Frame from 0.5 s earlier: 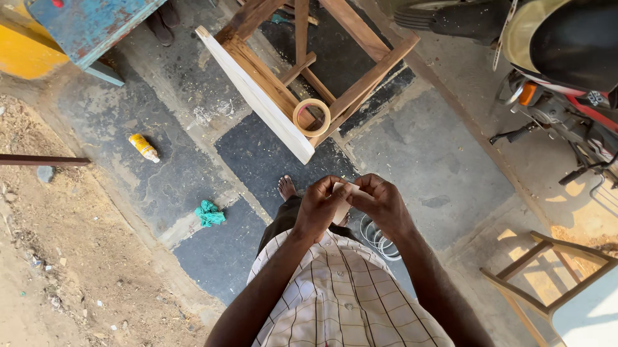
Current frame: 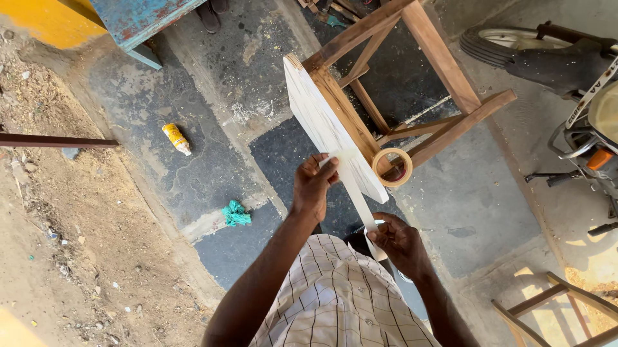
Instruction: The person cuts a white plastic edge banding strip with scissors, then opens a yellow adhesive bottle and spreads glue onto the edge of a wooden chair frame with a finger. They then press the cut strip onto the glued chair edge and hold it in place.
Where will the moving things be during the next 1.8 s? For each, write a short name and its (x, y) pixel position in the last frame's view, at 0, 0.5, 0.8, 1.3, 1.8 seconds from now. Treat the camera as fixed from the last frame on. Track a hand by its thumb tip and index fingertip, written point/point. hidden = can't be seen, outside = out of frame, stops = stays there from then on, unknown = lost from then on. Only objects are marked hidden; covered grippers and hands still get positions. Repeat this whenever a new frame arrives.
white edge banding strip: (354, 197) (349, 156) (347, 153) (346, 149) (342, 150)
left hand: (335, 159)/(331, 159) (313, 97)/(308, 97) stops
right hand: (373, 235)/(375, 220) (394, 213)/(401, 199) (388, 210)/(396, 197) (386, 211)/(395, 199) (380, 206)/(390, 197)

